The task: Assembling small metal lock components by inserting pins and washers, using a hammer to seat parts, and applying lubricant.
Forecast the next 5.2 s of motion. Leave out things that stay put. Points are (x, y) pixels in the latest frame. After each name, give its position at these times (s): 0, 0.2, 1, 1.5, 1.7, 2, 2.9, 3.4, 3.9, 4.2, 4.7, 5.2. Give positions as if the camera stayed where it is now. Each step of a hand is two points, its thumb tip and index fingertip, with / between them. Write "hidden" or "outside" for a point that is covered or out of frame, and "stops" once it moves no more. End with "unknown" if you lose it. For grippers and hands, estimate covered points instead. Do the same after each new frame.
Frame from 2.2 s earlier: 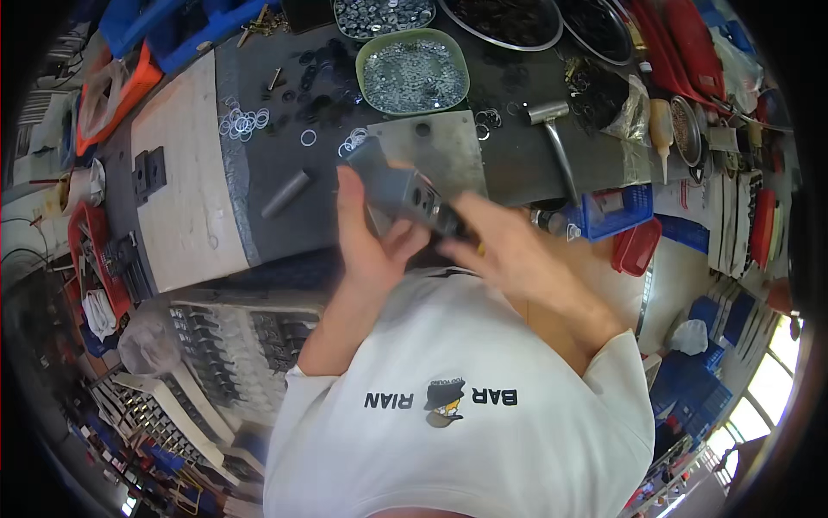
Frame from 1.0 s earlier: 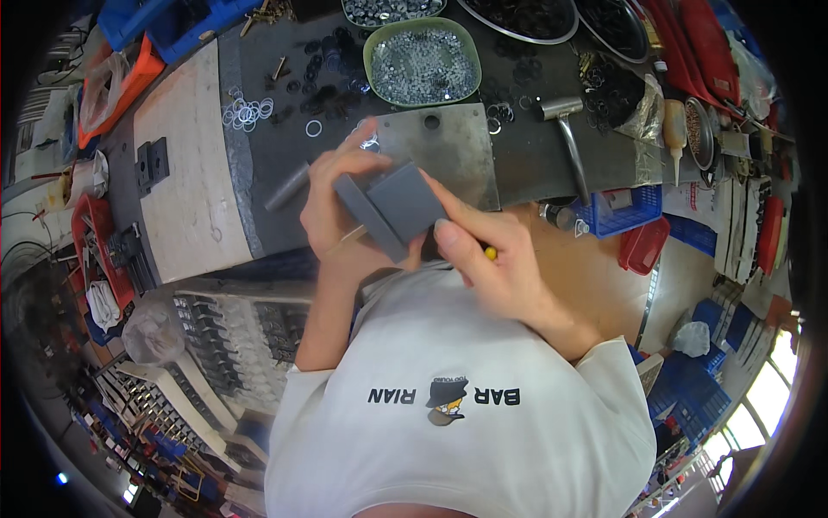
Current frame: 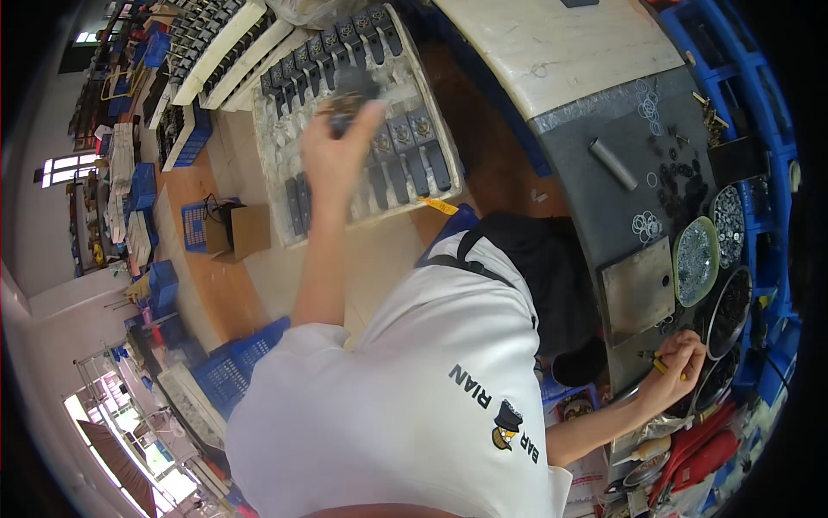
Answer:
grey lock handle assembly: (349, 98) (320, 161) hidden hidden hidden hidden hidden hidden hidden hidden hidden hidden
grey lever handle: hidden hidden hidden (304, 49) (492, 98) (626, 305) (637, 298) (638, 310) (638, 308) (633, 306) (623, 295) (613, 277)
yellow-handled pliers: (668, 368) (662, 363) (654, 325) (681, 355) (688, 364) (701, 380) (633, 336) (677, 304) (709, 275) (724, 260) (650, 325) (672, 304)
silver disc washer: hidden hidden hidden hidden hidden hidden hidden hidden hidden hidden (632, 300) (621, 283)
left hand: (378, 108)/(362, 106) (329, 152)/(329, 164) (321, 176)/(302, 166) (327, 52)/(319, 64) (490, 59)/(483, 59) (615, 289)/(640, 282) (663, 158)/(666, 146) (679, 207)/(676, 199) (627, 290)/(648, 281) (624, 289)/(644, 280) (613, 283)/(648, 270) (609, 282)/(648, 264)
right hand: (684, 345)/(681, 342) (693, 369)/(679, 340) (666, 329)/(652, 316) (708, 378)/(712, 371) (699, 376)/(700, 377) (711, 350)/(712, 348) (638, 306)/(652, 299) (722, 239)/(722, 239) (723, 223)/(722, 225) (721, 249)/(719, 250) (649, 306)/(647, 302) (633, 294)/(641, 294)

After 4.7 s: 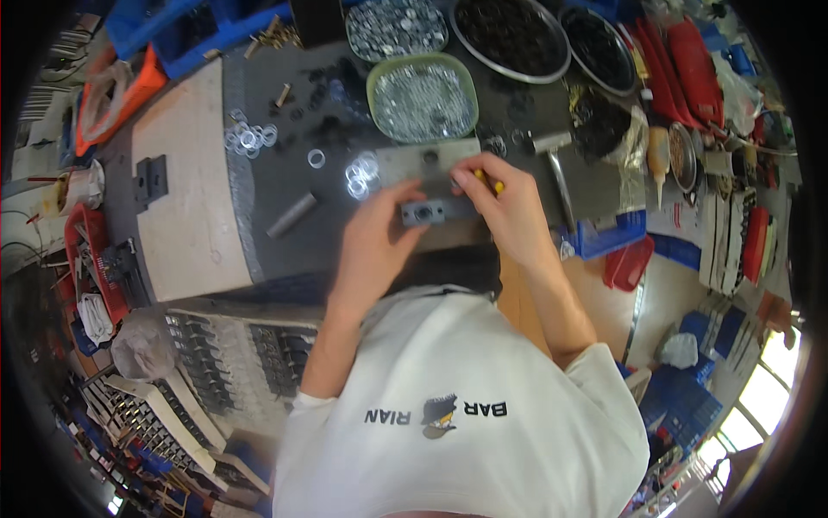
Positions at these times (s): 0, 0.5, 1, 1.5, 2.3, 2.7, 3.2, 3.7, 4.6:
grey lever handle: (442, 210) (420, 215) (452, 210) (452, 210) (450, 210) (465, 205) (425, 231) (431, 223) (431, 223)
grey lock base plate: (158, 176) (158, 176) (158, 176) (158, 176) (158, 176) (158, 176) (158, 176) (158, 176) (271, 241)
yellow-handled pliers: (488, 181) (473, 140) (457, 102) (465, 147) (476, 226) (478, 248) (553, 76) (563, 115) (575, 209)
silver disc washer: (457, 189) (425, 215) (425, 213) (425, 213) (424, 212) (428, 210) (419, 195) (429, 188) (429, 188)
left hand: (420, 227)/(414, 181) (419, 231)/(410, 178) (386, 138)/(404, 110) (412, 103)/(407, 95) (409, 221)/(408, 211) (422, 237)/(418, 202) (413, 221)/(424, 176) (185, 183)/(174, 174) (251, 264)/(260, 192)
right hand: (461, 183)/(459, 179) (431, 215)/(432, 207) (454, 106)/(448, 95) (452, 101)/(450, 91) (444, 214)/(444, 207) (446, 245)/(439, 208) (534, 67)/(535, 65) (542, 62)/(546, 59) (596, 196)/(551, 208)

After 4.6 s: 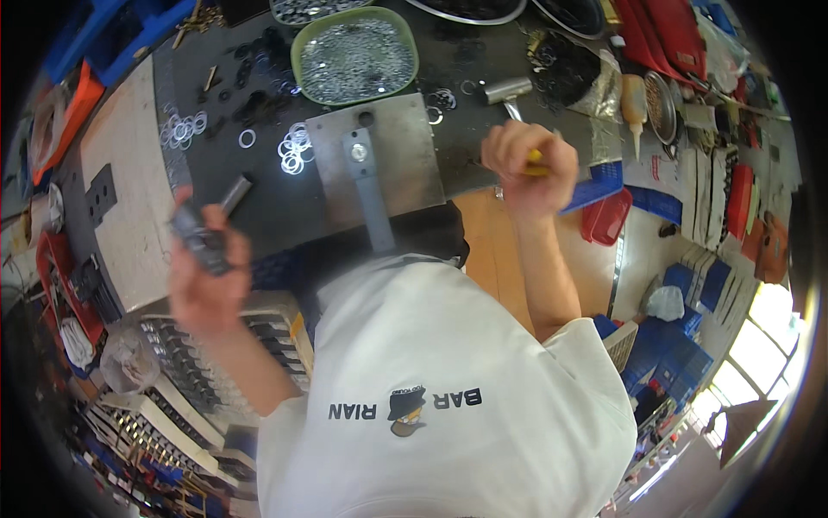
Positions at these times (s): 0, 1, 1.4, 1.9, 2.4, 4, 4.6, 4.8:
grey lever handle: (369, 192) (369, 192) (378, 228) (377, 226) (375, 226) (376, 226) (376, 231) (372, 215)
grey lock base plate: (201, 237) (442, 277) (344, 162) (355, 146) (351, 144) (354, 144) (342, 149) (345, 149)
yellow-handled pliers: (534, 159) (447, 145) (409, 141) (404, 121) (400, 119) (541, 46) (520, 92) (510, 113)
left hand: (182, 266)/(187, 187) (431, 307)/(466, 245) (362, 167)/(326, 111) (372, 170)/(320, 105) (369, 170)/(319, 105) (394, 194)/(334, 106) (390, 185)/(337, 105) (286, 145)/(279, 121)
right hand: (559, 143)/(506, 160) (471, 411)/(488, 373) (368, 148)/(366, 129) (368, 127)/(380, 112) (363, 131)/(371, 107) (528, 42)/(538, 42) (532, 35)/(546, 37) (536, 41)/(552, 41)

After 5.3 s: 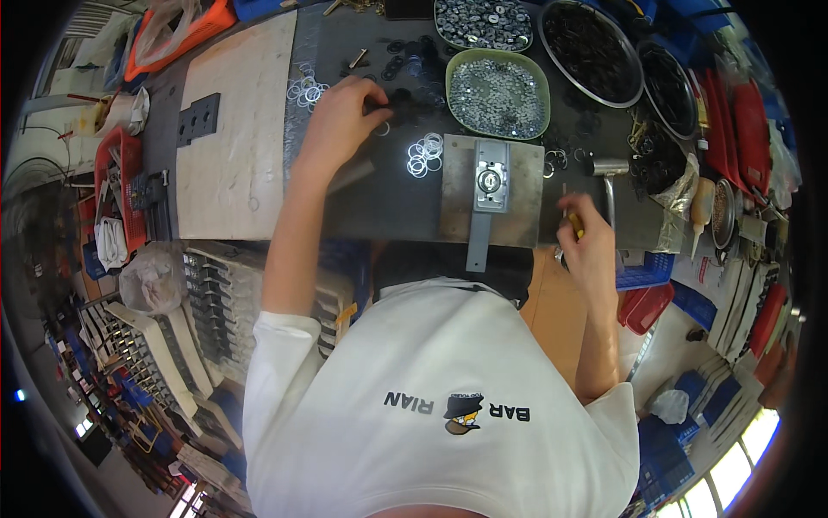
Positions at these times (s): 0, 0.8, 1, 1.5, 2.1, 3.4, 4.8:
yellow-handled pliers: (574, 224) (528, 112) (521, 141) (543, 142) (523, 218) (522, 214) (535, 202)
flat brass tailpiece: (565, 193) (506, 64) (487, 72) (518, 80) (476, 162) hidden (501, 185)
brass sleeve: hidden hidden hidden hidden hidden (339, 15) (501, 185)
left hand: (382, 114)/(377, 99) (478, 96)/(475, 102) (472, 91)/(465, 122) (464, 99)/(470, 122) (466, 125)/(488, 145) (328, 14)/(329, 6) (482, 187)/(493, 170)
right hand: (573, 221)/(570, 198) (497, 100)/(500, 92) (492, 115)/(490, 102) (509, 126)/(504, 105) (481, 208)/(475, 180) (490, 180)/(496, 175) (508, 195)/(509, 176)

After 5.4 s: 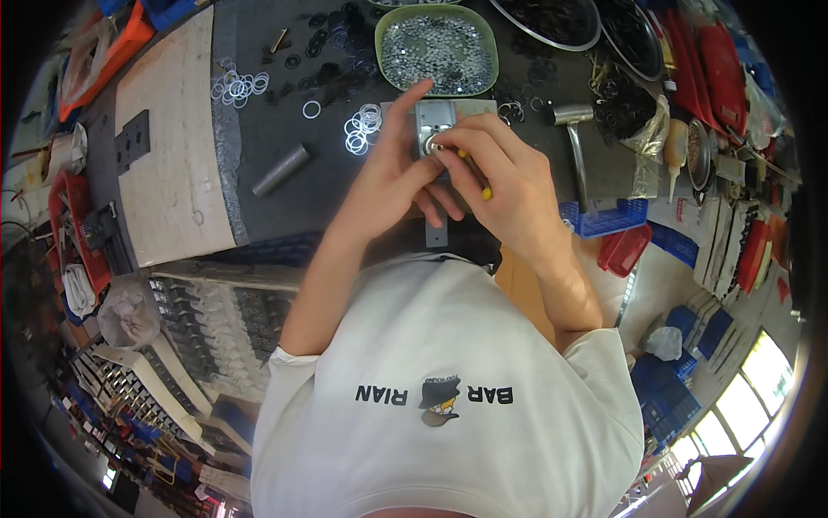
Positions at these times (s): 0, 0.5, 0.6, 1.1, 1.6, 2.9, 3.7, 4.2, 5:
grey lever handle: (436, 228) (436, 229) (435, 229) (437, 228) (438, 211) (438, 211) (438, 211) (438, 211) (437, 260)
grey lock base plate: (435, 133) (437, 135) (436, 135) (438, 139) (440, 148) (440, 148) (440, 148) (440, 148) (440, 161)
yellow-handled pliers: (475, 175) (479, 169) (481, 165) (509, 117) (611, 195) (706, 273) (595, 171) (614, 165) (543, 187)
steel hammer: (574, 144) (574, 144) (574, 144) (573, 132) (571, 118) (605, 170) (562, 136) (573, 159) (573, 159)
steel cylindrical punch: (281, 170) (281, 170) (281, 170) (281, 170) (281, 170) (452, 130) (306, 124) (286, 174) (286, 174)
flat brass tailpiece: (436, 146) (438, 146) (438, 146) (440, 144) (441, 147) (441, 147) (441, 147) (441, 147) (442, 128)
left hand: (442, 157)/(418, 81) (445, 160)/(436, 102) (444, 160)/(436, 102) (443, 157)/(430, 95) (392, 162)/(362, 88) (441, 152)/(450, 106) (330, 136)/(308, 99) (379, 189)/(355, 122) (460, 195)/(398, 117)
right hand: (446, 158)/(446, 143) (454, 160)/(455, 142) (457, 158)/(457, 141) (513, 38)/(490, 85) (583, 154)/(566, 169) (641, 200)/(611, 64) (548, 142)/(547, 100) (597, 154)/(602, 141) (525, 174)/(524, 164)

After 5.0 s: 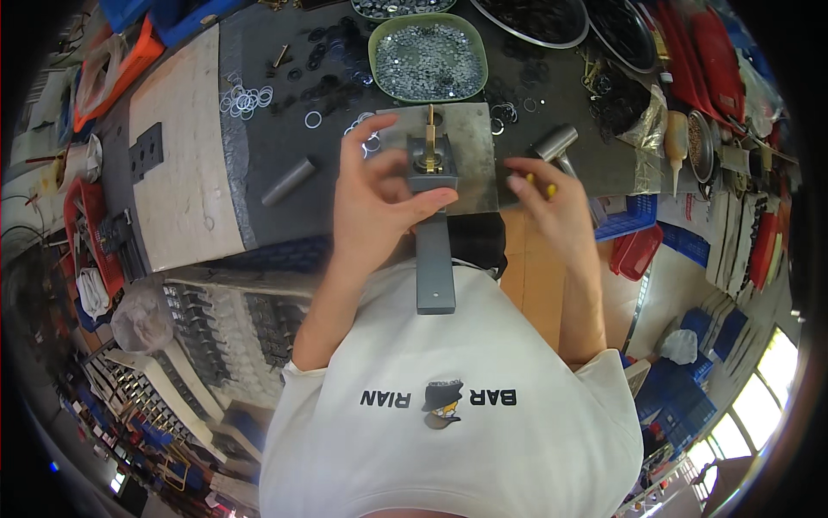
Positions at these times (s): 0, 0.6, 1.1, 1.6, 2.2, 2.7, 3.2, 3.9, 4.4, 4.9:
grey lever handle: (433, 259) (448, 230) (447, 236) stops
grey lock base plate: (431, 162) (439, 156) (439, 154) (439, 154) (437, 152) (446, 153) (437, 150) (446, 164) (442, 155) (448, 157)
yellow-handled pliers: (541, 185) (576, 175) (560, 161) (564, 157) (544, 157) (555, 156) (470, 144) (444, 129) (497, 120) (467, 106)
flat brass tailpiece: (431, 129) (441, 161) (441, 159) (442, 160) (440, 157) (447, 157) hidden hidden hidden hidden
brass sleeve: (431, 161) (441, 162) (441, 160) (442, 161) (440, 158) (446, 158) stops
left hand: (452, 194)/(391, 123) (451, 199)/(408, 108) (440, 173)/(421, 108) (442, 172)/(422, 111) (444, 168)/(423, 110) (444, 181)/(432, 109) (442, 169)/(434, 118) (439, 171)/(428, 117) (440, 172)/(432, 114) (442, 173)/(436, 116)
right hand: (521, 173)/(520, 164) (609, 175)/(576, 143) (591, 151)/(535, 140) (598, 145)/(543, 134) (591, 136)/(541, 132) (641, 223)/(566, 196) (520, 172)/(451, 163) (500, 79)/(404, 67) (511, 70)/(468, 129) (551, 66)/(498, 127)

